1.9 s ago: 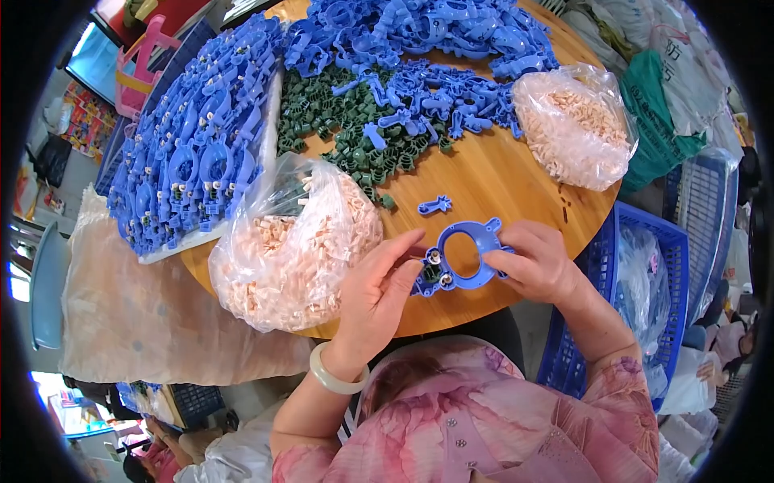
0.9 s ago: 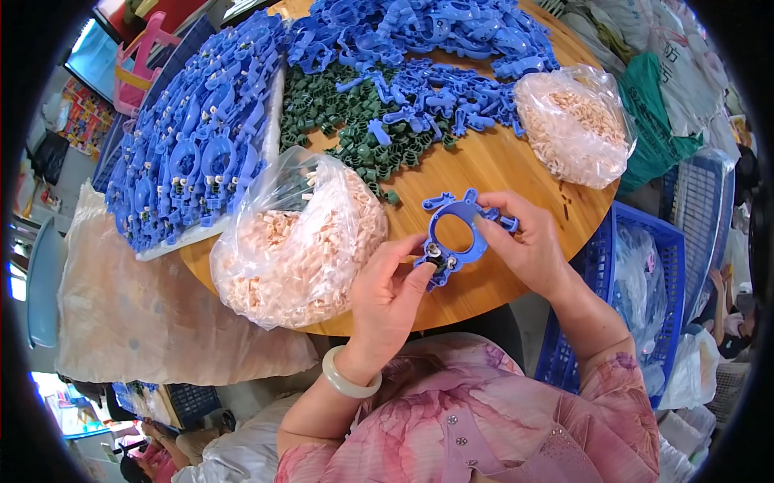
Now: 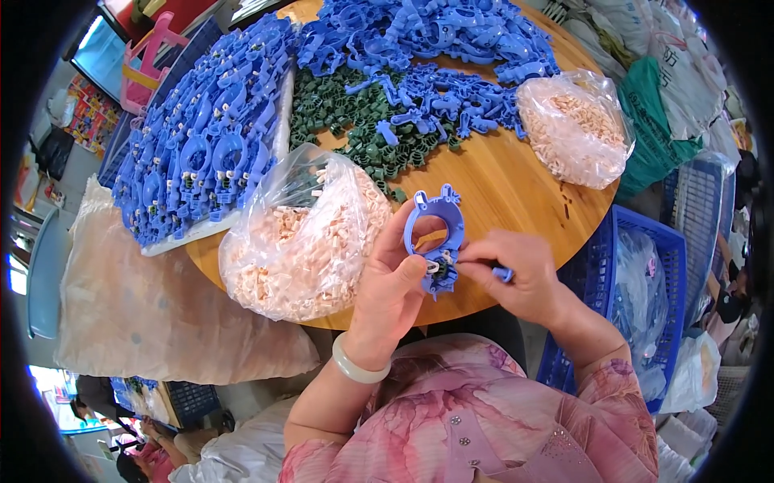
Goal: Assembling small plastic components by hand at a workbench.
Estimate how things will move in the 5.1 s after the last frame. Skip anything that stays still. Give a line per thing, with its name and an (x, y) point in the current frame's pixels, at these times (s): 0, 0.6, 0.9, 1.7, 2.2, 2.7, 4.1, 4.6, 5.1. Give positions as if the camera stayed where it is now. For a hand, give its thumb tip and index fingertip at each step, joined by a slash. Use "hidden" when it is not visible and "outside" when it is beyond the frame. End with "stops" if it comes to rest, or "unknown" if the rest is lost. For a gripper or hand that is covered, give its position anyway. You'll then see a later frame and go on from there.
blue ring-shaped plastic housing with green and pink inserts: (435, 242) (436, 246) (428, 244) (428, 242) (444, 259) (459, 234) (443, 240) (441, 273) (458, 257)
small blue plastic arm piece: (501, 273) (486, 272) (485, 275) (467, 291) (499, 229) (493, 217) (478, 217) (462, 234) (509, 212)
left hand: (421, 256)/(417, 198) (451, 292)/(424, 213) (425, 272)/(408, 208) (439, 279)/(409, 207) (415, 248)/(446, 224) (456, 291)/(479, 266) (407, 235)/(420, 219) (405, 274)/(415, 253) (420, 251)/(437, 238)
right hand: (466, 268)/(467, 259) (454, 270)/(455, 268) (452, 268)/(455, 256) (434, 282)/(439, 270) (464, 221)/(463, 217) (467, 212)/(476, 219) (499, 219)/(495, 211) (473, 240)/(466, 218) (517, 215)/(504, 195)

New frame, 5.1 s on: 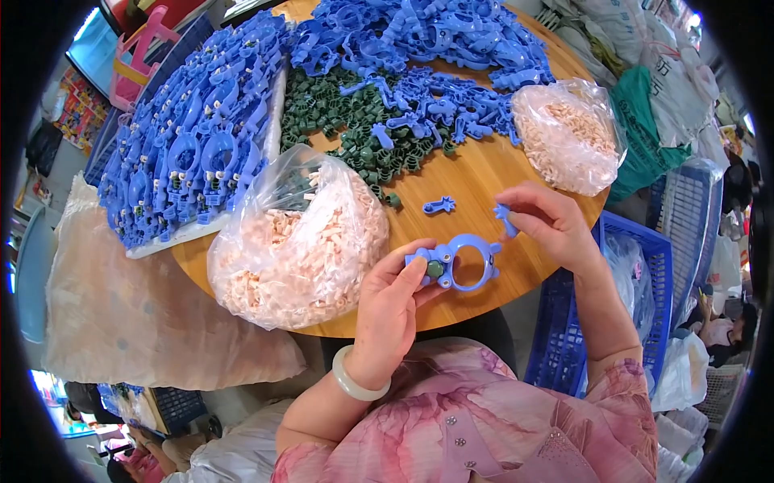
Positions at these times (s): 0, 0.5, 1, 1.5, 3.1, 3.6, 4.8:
blue ring-shaped plastic housing with green and pink inserts: (455, 263) (456, 255) (450, 258) (454, 262) (457, 269) (442, 259) (438, 260)
small blue plastic arm piece: (504, 219) (493, 241) (467, 255) (468, 248) (458, 252) (452, 240) (443, 241)
small blue plastic arm piece: (439, 206) (439, 206) (439, 206) (439, 206) (439, 206) (446, 204) (504, 233)
left hand: (417, 257)/(433, 244) (422, 247)/(438, 233) (429, 253)/(438, 234) (434, 252)/(442, 237) (435, 253)/(442, 236) (409, 249)/(418, 231) (401, 247)/(409, 231)
right hand: (513, 221)/(500, 202) (500, 244)/(494, 224) (481, 261)/(477, 249) (483, 256)/(478, 242) (479, 257)/(472, 242) (454, 214)/(442, 198) (506, 232)/(504, 223)

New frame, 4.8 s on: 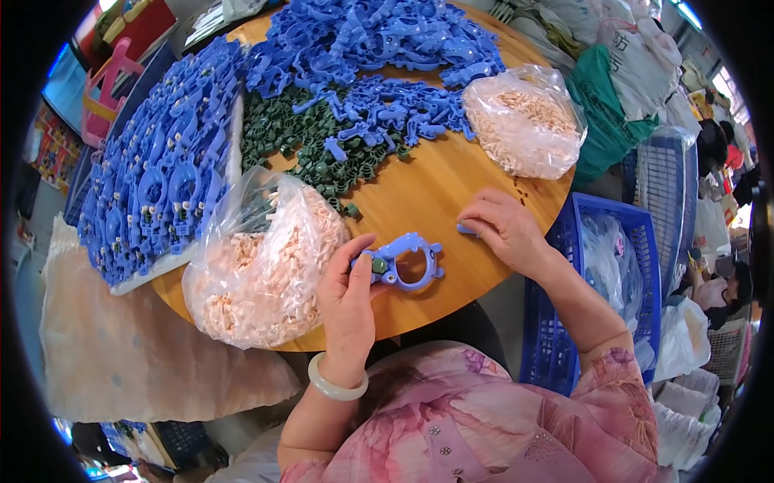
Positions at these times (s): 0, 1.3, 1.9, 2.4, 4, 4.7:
blue ring-shaped plastic housing with green and pink inserts: (402, 263) (395, 243) (399, 241) (404, 244) (390, 165) (142, 83)
small blue plastic arm piece: (405, 244) (406, 227) (410, 226) (416, 230) hidden hidden
small blue plastic arm piece: (467, 228) (405, 266) (404, 264) (407, 268) hidden hidden
left hand: (363, 255)/(370, 238) (370, 244)/(371, 226) (374, 241)/(373, 224) (380, 242)/(375, 222) (372, 201)/(362, 148) (143, 90)/(132, 88)
right hand: (469, 227)/(466, 219) (420, 270)/(415, 256) (425, 270)/(413, 252) (429, 271)/(417, 258) (453, 190)/(452, 145) (449, 196)/(442, 194)

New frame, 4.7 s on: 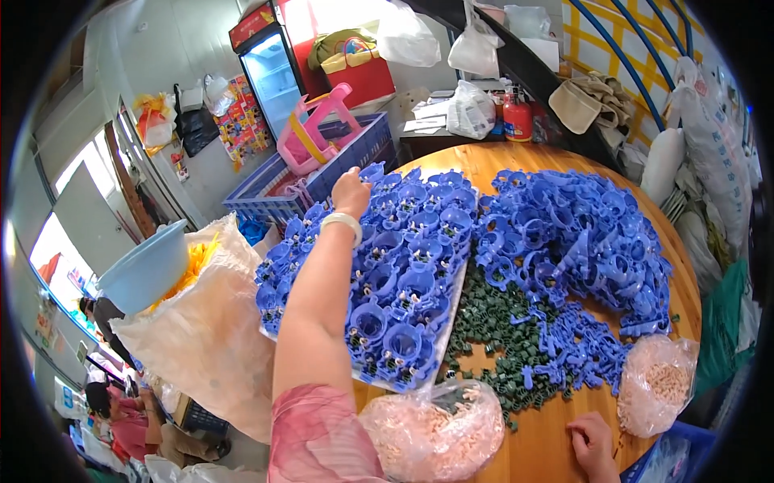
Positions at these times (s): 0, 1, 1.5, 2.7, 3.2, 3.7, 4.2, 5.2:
blue ring-shaped plastic housing: hidden hidden hidden (538, 442) (509, 452) (479, 470) (484, 470) (517, 457)
small dark green plastic cap: hidden hidden hidden hidden hidden (510, 415) (532, 423) (517, 477)
left hand: (369, 184)/(358, 173) (375, 178)/(366, 181) (523, 273)/(528, 264) (529, 446)/(558, 407) (498, 465)/(508, 434) outside/(480, 453) outside/(484, 451) (499, 466)/(514, 441)
right hand: (575, 430)/(572, 428) (576, 431)/(573, 429) (574, 430)/(570, 426) (552, 454)/(546, 444) (525, 472)/(520, 470) (513, 428)/(512, 418) (536, 431)/(539, 426) (525, 482)/(526, 480)

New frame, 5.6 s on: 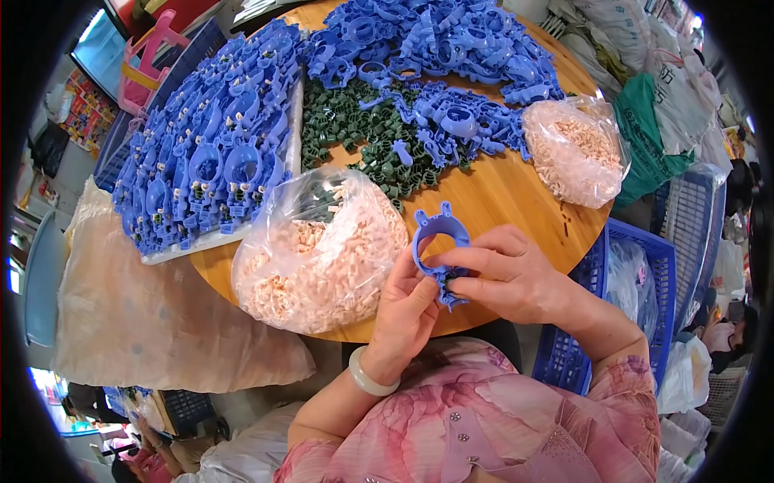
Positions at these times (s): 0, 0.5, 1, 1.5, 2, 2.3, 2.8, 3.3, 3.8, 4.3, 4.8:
blue ring-shaped plastic housing: (443, 255) (444, 258) (452, 268) (453, 265) (450, 265) (451, 265) (446, 261) (441, 261) (439, 257) (437, 258) (428, 270)
small dark green plastic cap: (449, 280) (452, 284) (457, 294) (457, 291) (454, 291) (453, 291) (450, 285) (446, 288) (445, 283) stops
tiny pale pink plastic clip: hidden hidden hidden hidden (323, 224) (336, 205) (455, 233) (484, 251) (464, 262) (482, 265) (444, 294)
left hand: (427, 273)/(428, 233) (430, 272)/(435, 235) (436, 286)/(453, 249) (437, 282)/(447, 244) (431, 280)/(450, 245) (434, 283)/(452, 246) (429, 278)/(439, 236) (423, 278)/(433, 238) (417, 271)/(429, 235) (435, 283)/(428, 234) (445, 304)/(421, 244)
right hand: (475, 295)/(465, 286) (469, 266)/(463, 262) (350, 208)/(349, 202) (351, 215)/(343, 206) (337, 230)/(333, 219) (351, 208)/(344, 204) (463, 233)/(453, 224) (494, 248)/(475, 241) (478, 265)/(462, 257) (495, 262)/(492, 253) (458, 296)/(461, 287)

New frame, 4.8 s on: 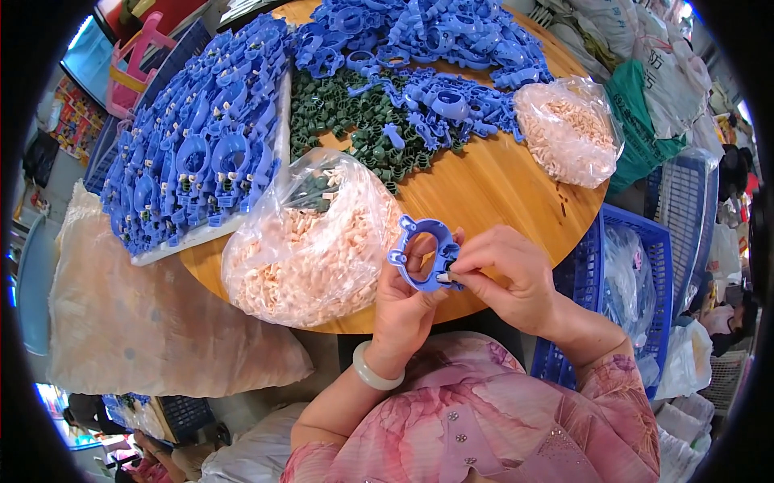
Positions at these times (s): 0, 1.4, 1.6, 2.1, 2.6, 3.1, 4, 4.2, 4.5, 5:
small dark green plastic cap: (450, 266) (457, 279) (456, 278) (452, 280) (452, 283) (450, 276) (453, 277) stops
tiny pale pink plastic clip: hidden hidden hidden hidden (557, 109) (476, 215) (471, 209) (473, 200) (480, 234) (460, 255)
left hand: (445, 289)/(417, 228) (443, 290)/(432, 231) (443, 287)/(434, 232) (440, 287)/(432, 233) (436, 291)/(434, 237) (432, 284)/(430, 232) (433, 287)/(432, 233) (435, 285)/(430, 231) (438, 282)/(425, 224) (449, 291)/(424, 233)
right hand: (459, 279)/(462, 269) (519, 205)/(518, 195) (576, 114)/(575, 109) (551, 121)/(545, 112) (561, 118)/(560, 117) (492, 217)/(479, 204) (482, 213)/(474, 203) (486, 204)/(479, 197) (499, 234)/(485, 229) (473, 262)/(475, 253)

